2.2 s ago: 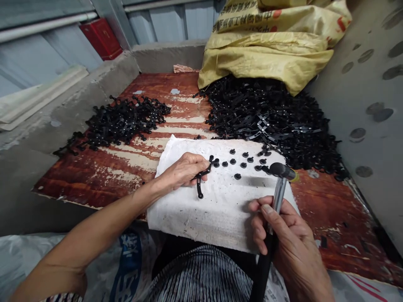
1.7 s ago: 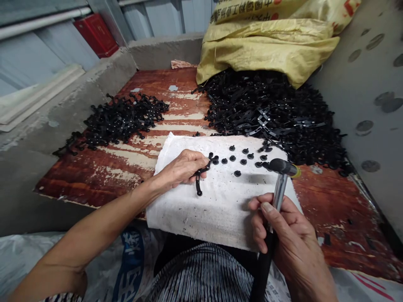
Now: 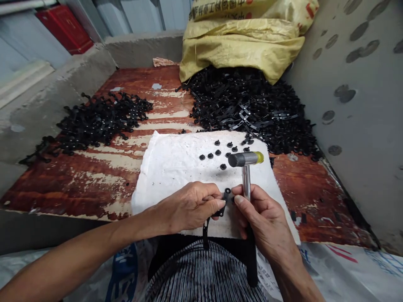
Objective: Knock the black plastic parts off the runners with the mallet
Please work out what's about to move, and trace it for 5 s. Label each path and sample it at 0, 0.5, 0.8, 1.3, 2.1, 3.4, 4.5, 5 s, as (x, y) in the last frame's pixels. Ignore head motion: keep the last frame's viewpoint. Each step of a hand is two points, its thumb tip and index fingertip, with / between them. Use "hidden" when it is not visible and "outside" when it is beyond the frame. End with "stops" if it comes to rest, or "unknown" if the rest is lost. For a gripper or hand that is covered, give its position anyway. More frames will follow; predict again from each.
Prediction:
mallet with black and yellow head: (247, 197) (243, 201) (250, 196) (250, 195) (251, 194) (245, 194) (226, 164) (225, 168)
black plastic branched runner: (218, 210) (216, 211) (187, 169) (188, 165) stops
left hand: (223, 203)/(217, 214) (219, 202)/(214, 215) (195, 161)/(192, 169) (195, 157)/(193, 164) (196, 158)/(193, 165) (195, 157)/(193, 164) (193, 159)/(190, 165) (192, 160)/(189, 166)
right hand: (233, 192)/(232, 193) (232, 198)/(227, 196) (239, 193)/(233, 189) (241, 192)/(234, 188) (241, 192)/(234, 188) (242, 190)/(230, 186) (230, 172)/(209, 149) (227, 172)/(208, 152)

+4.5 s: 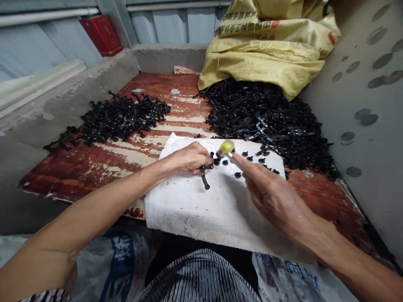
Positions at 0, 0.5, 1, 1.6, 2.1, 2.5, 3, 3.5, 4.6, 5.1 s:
mallet with black and yellow head: (247, 171) (244, 175) (248, 171) (261, 170) (282, 191) (282, 192) (275, 188) (262, 174) hidden (283, 180)
black plastic branched runner: (205, 167) (204, 169) (218, 181) (217, 166) (217, 162) (218, 163) (218, 163) (216, 161) stops
left hand: (210, 163)/(208, 168) (209, 164)/(206, 169) (227, 180)/(221, 181) (222, 161)/(214, 162) (222, 158)/(218, 158) (224, 160)/(218, 158) (221, 159)/(218, 157) (223, 160)/(219, 156) (219, 159)/(217, 158) (221, 160)/(217, 164)
right hand: (251, 180)/(231, 155) (246, 179)/(228, 158) (233, 163)/(236, 168) (247, 160)/(251, 169) (269, 185)/(271, 190) (269, 185)/(270, 190) (267, 184)/(261, 186) (264, 180)/(248, 155) unknown

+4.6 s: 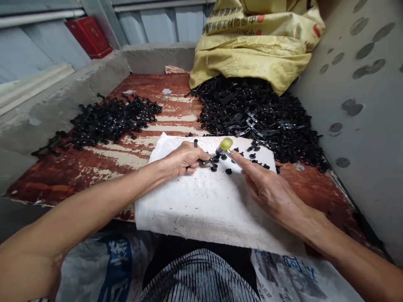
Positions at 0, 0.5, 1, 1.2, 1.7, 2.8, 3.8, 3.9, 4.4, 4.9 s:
mallet with black and yellow head: hidden (269, 175) (278, 190) (276, 191) (267, 193) (275, 190) (274, 191) (276, 191) (289, 186) (265, 188)
black plastic branched runner: (206, 160) (202, 161) (222, 188) (225, 188) (224, 191) (223, 186) (218, 185) stops
left hand: (209, 158)/(206, 156) (210, 158)/(205, 162) (227, 178)/(222, 184) (231, 179)/(220, 187) (231, 178)/(223, 190) (228, 174)/(226, 181) (223, 174)/(219, 183) stops

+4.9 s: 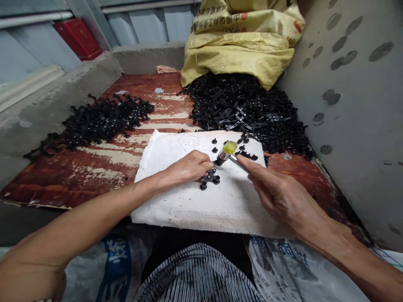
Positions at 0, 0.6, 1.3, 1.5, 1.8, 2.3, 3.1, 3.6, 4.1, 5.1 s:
mallet with black and yellow head: (251, 174) (261, 165) (256, 174) (257, 174) (257, 174) (257, 174) (248, 151) (253, 152) (247, 159) (244, 167)
black plastic branched runner: (209, 175) (226, 169) (203, 158) (204, 158) (204, 157) (204, 158) (201, 157) (201, 158) (197, 157) hidden
left hand: (211, 165)/(207, 173) (206, 161)/(198, 181) (209, 152)/(207, 160) (209, 152)/(208, 159) (209, 152)/(209, 159) (210, 153)/(209, 159) (210, 153)/(201, 160) (208, 155)/(202, 160) (202, 152)/(196, 158) (194, 112)/(186, 112)
right hand: (254, 179)/(236, 156) (243, 160)/(249, 173) (243, 168)/(251, 179) (244, 167)/(251, 180) (245, 168)/(250, 178) (245, 168)/(249, 176) (245, 159)/(233, 135) (247, 156)/(233, 134) (243, 160)/(234, 144) (242, 167)/(235, 167)

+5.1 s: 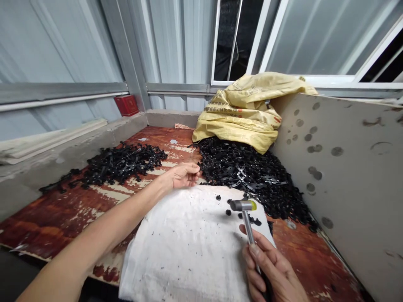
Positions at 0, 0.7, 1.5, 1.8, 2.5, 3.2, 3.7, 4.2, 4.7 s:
mallet with black and yellow head: (251, 239) (270, 249) (267, 249) (272, 248) (272, 245) stops
black plastic branched runner: (201, 170) (243, 262) (242, 262) (222, 222) (212, 200) stops
left hand: (205, 172)/(198, 170) (229, 272)/(220, 269) (253, 262)/(252, 279) (231, 217)/(223, 228) (218, 195)/(214, 201) (224, 197)/(213, 201) stops
right hand: (249, 240)/(242, 235) (259, 235)/(257, 243) (255, 243)/(250, 242) (259, 242)/(256, 236) (259, 243)/(257, 237) (260, 241)/(257, 237) (261, 242)/(257, 238) stops

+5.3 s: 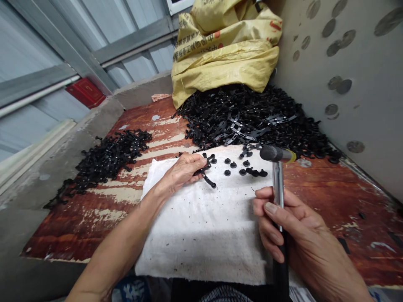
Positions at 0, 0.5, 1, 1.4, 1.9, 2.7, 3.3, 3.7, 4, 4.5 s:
mallet with black and yellow head: (279, 197) (276, 196) (252, 176) (240, 165) (242, 166) (245, 170) (273, 193) stops
black plastic branched runner: (203, 169) (201, 168) (201, 169) (200, 168) (200, 170) (220, 188) (216, 173) stops
left hand: (214, 160)/(204, 169) (212, 163)/(204, 168) (206, 162)/(202, 167) (205, 163)/(199, 167) (206, 163)/(198, 169) (220, 184)/(213, 182) (218, 169)/(211, 170) (218, 168)/(213, 169) stops
right hand: (262, 202)/(259, 195) (266, 197)/(253, 186) (253, 184)/(233, 160) (251, 173)/(226, 151) unknown

